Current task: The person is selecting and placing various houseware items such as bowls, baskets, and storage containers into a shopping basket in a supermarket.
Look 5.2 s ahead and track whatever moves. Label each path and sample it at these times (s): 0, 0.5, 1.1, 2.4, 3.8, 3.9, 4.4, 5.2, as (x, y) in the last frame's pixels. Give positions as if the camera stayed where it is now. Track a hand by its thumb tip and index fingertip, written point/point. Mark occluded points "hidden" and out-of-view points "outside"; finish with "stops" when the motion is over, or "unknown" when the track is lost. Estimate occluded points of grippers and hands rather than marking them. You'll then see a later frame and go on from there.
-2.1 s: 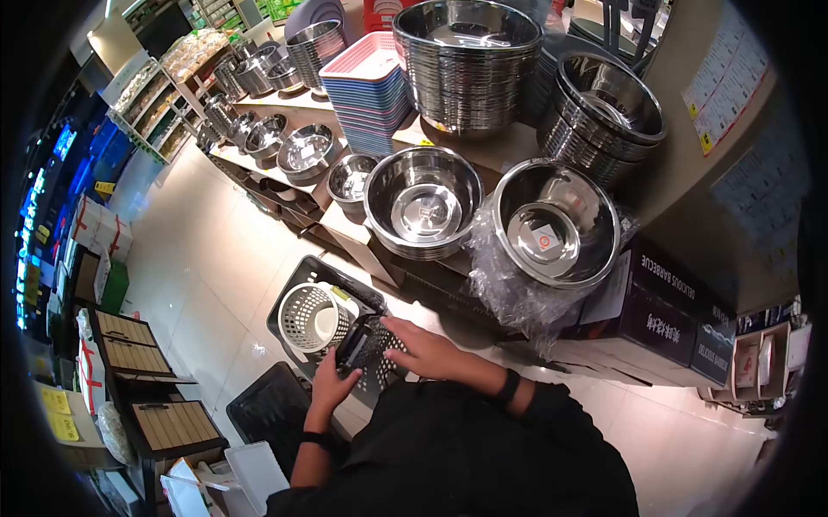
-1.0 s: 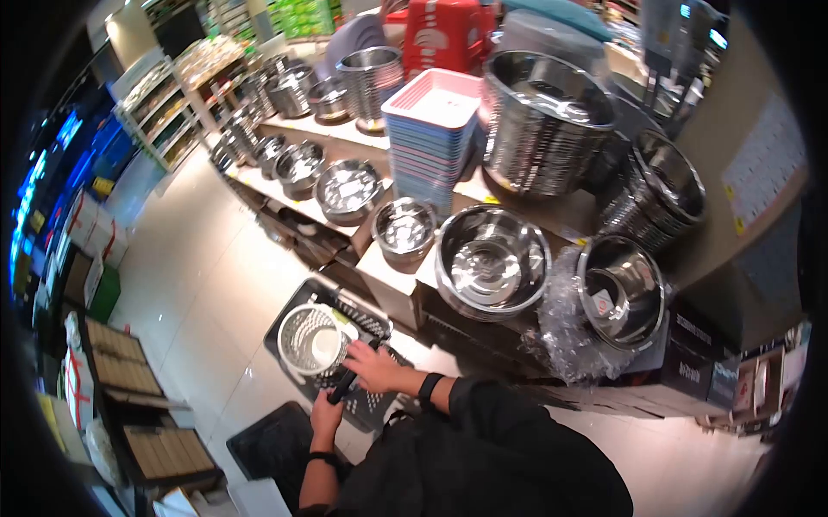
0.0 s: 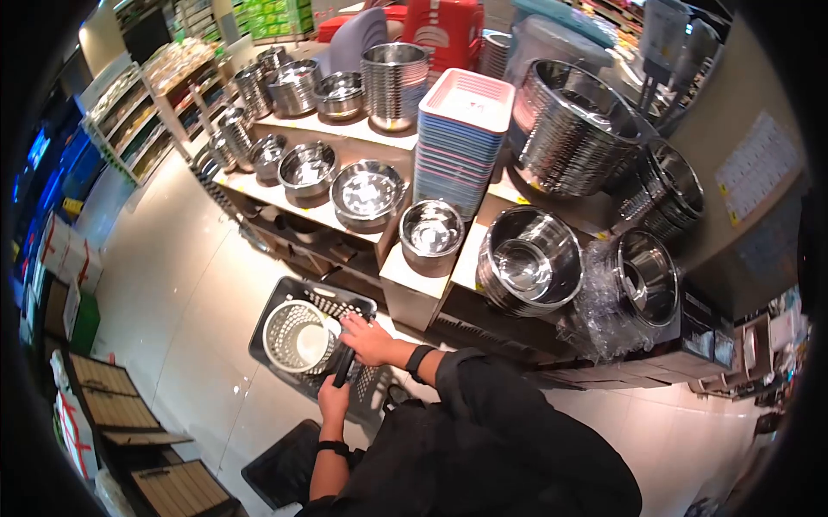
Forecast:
dark wheeled shopping basket: (314, 340) (314, 333) (337, 316) (337, 316) (337, 316) (337, 316) (309, 336) (287, 327)
left hand: (345, 380)/(340, 374) (329, 365)/(322, 363) (530, 156)/(511, 128) (502, 216)/(499, 215) (399, 308)/(379, 295) (378, 329)/(349, 314) (329, 372)/(315, 363) (317, 368)/(305, 365)
right hand: (360, 352)/(342, 333) (421, 297)/(412, 268) (655, 141)/(658, 133) (578, 270)/(586, 258) (528, 338)/(520, 335) (519, 340)/(510, 336) (410, 350)/(407, 329) (328, 331)/(321, 319)

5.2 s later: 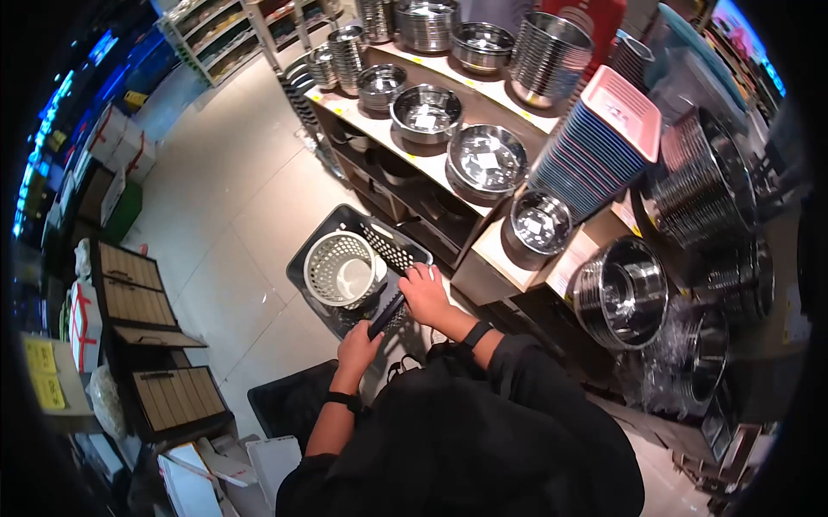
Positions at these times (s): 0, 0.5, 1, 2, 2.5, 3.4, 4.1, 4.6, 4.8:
dark wheeled shopping basket: (357, 275) (340, 252) (315, 228) (319, 215) (319, 215) (319, 215) (308, 217) (297, 198) (290, 195)
left hand: (382, 331)/(369, 324) (351, 308)/(340, 298) (315, 273)/(308, 266) (423, 146)/(420, 152) (458, 136)/(458, 145) (347, 191)/(329, 192) (323, 240)/(318, 242) (303, 204)/(297, 209) (295, 190)/(288, 196)
right hand: (407, 297)/(404, 282) (379, 275)/(377, 261) (341, 245)/(341, 229) (526, 164)/(539, 169) (528, 156)/(531, 164) (443, 176)/(443, 164) (344, 222)/(337, 203) (324, 187)/(323, 178) (314, 171)/(312, 167)

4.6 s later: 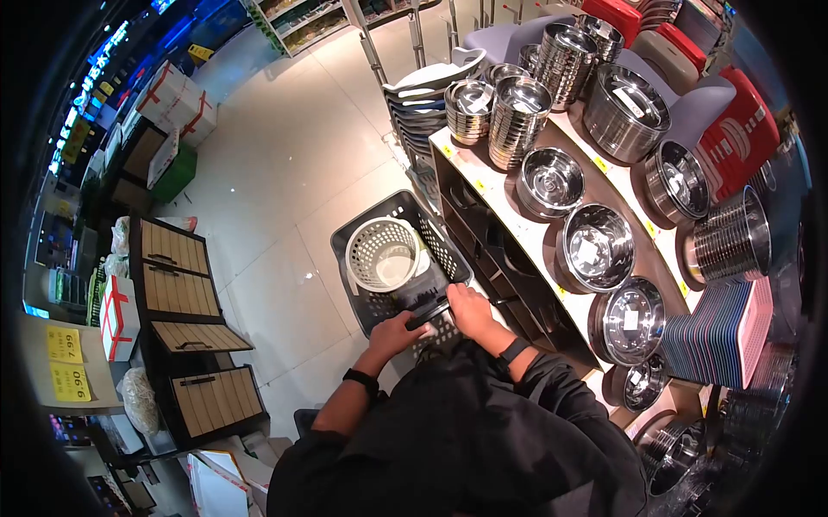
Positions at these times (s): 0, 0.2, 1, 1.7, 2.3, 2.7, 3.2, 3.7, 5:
dark wheeled shopping basket: (399, 265) (388, 255) (374, 231) (371, 232) (371, 232) (371, 232) (371, 232) (371, 232) (360, 217)
left hand: (428, 325)/(413, 316) (418, 301)/(402, 296) (398, 256)/(391, 241) (567, 222)/(558, 222) (568, 228)/(568, 234) (506, 159)/(503, 167) (525, 161)/(531, 167) (513, 167)/(517, 173) (353, 251)/(348, 245)
right hand: (454, 302)/(455, 293) (443, 276)/(441, 270) (433, 241)/(441, 223) (641, 242)/(642, 248) (633, 237)/(633, 239) (588, 179)/(597, 178) (574, 162)/(583, 181) (585, 159)/(596, 169) (382, 229)/(379, 208)

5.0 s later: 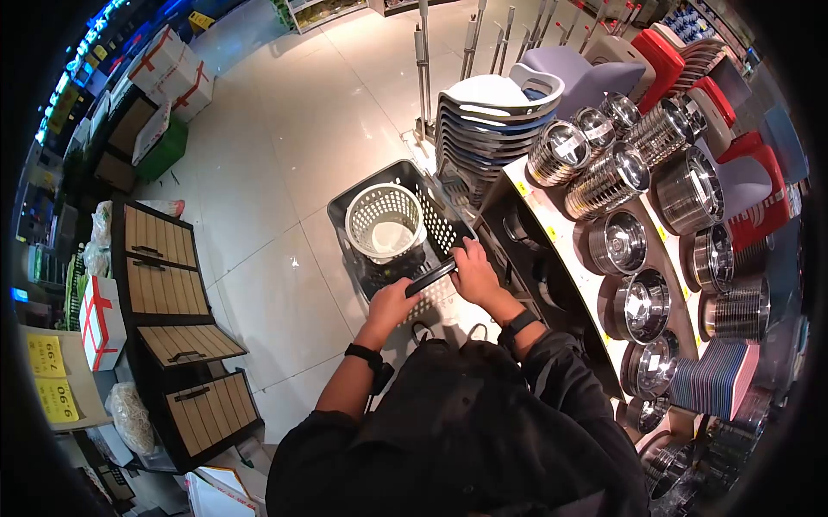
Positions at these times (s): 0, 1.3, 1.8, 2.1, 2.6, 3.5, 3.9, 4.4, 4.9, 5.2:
dark wheeled shopping basket: (399, 235) (366, 168) (375, 168) stops
left hand: (421, 293)/(412, 284) (365, 198)/(356, 181) (496, 141)/(500, 129) (586, 124)/(583, 129) (612, 136)/(611, 151) (544, 101)/(538, 110) (544, 125)/(545, 137) (532, 123)/(530, 134) (470, 147)/(465, 138) (413, 172)/(401, 154)
right hand: (453, 270)/(454, 247) (399, 179)/(399, 157) (557, 152)/(560, 142) (673, 202)/(672, 198) (652, 176)/(637, 172) (610, 202)/(593, 197) (570, 174)/(566, 186) (573, 191)/(557, 193) (532, 202)/(520, 205) (508, 226)/(506, 225)

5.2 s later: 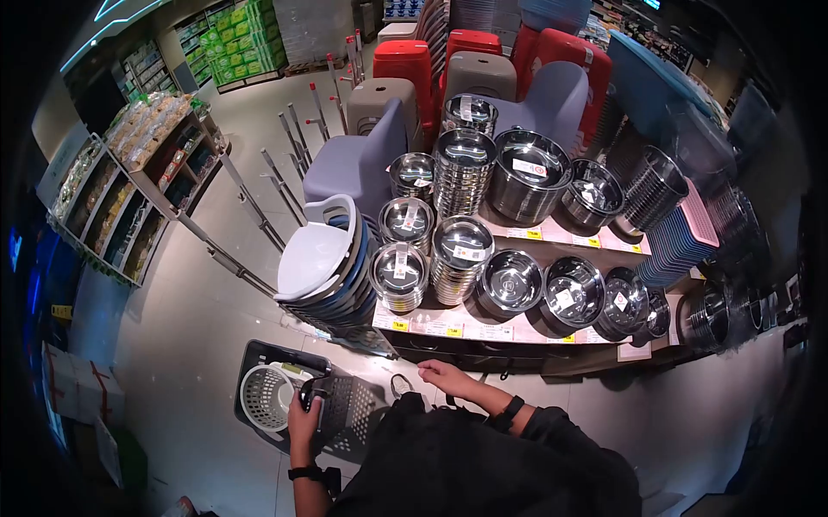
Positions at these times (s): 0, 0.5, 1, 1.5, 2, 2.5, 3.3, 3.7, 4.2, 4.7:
dark wheeled shopping basket: (295, 398) (296, 404) (285, 402) (281, 401) (272, 393) (259, 384) (229, 370) (222, 362) (215, 350) (212, 347)
left hand: (318, 396)/(296, 386) (312, 433)/(298, 430) (312, 432)/(308, 431) (308, 430)/(305, 428) (294, 424)/(286, 423) (277, 421)/(266, 413) (232, 399)/(228, 393) (221, 393)/(217, 386) (212, 388)/(206, 381) (206, 383)/(204, 377)
right hand: (419, 370)/(417, 364) (434, 411)/(432, 405) (332, 406)/(327, 383) (309, 401)/(298, 394) (298, 400)/(287, 389) (279, 393)/(271, 383) (238, 376)/(234, 368) (229, 371)/(225, 361) (219, 368)/(217, 358) (213, 366)/(211, 355)

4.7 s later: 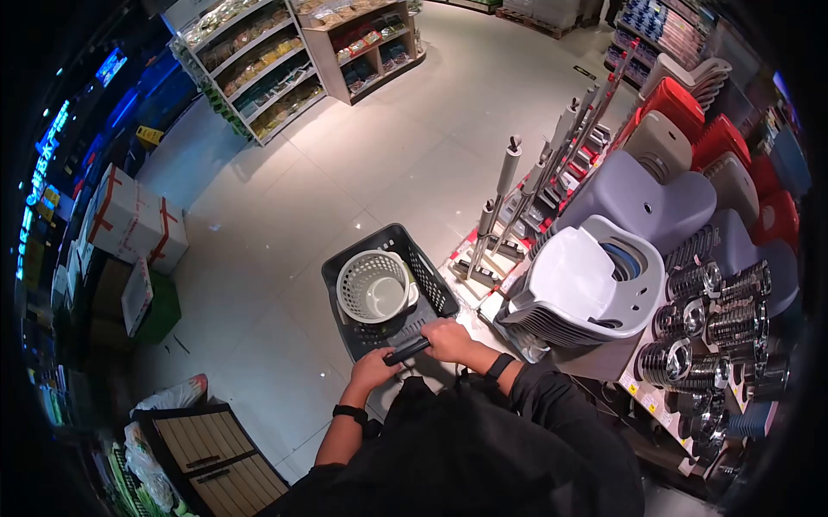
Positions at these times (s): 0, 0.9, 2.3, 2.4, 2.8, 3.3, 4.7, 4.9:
dark wheeled shopping basket: (388, 292) (371, 249) (401, 176) (401, 171) (413, 155) (432, 133) (465, 88) (474, 87)
left hand: (402, 362)/(391, 346) (362, 314)/(361, 292) (367, 215)/(369, 204) (369, 212)/(373, 202) (381, 193)/(382, 186) (395, 162)/(396, 157) (429, 104)/(433, 103) (435, 99)/(438, 98)
right hand: (428, 349)/(429, 334) (392, 313)/(398, 301) (395, 224)/(404, 213) (401, 219)/(409, 208) (412, 199)/(418, 188) (423, 170)/(430, 160) (451, 113)/(457, 107) (455, 109)/(461, 104)

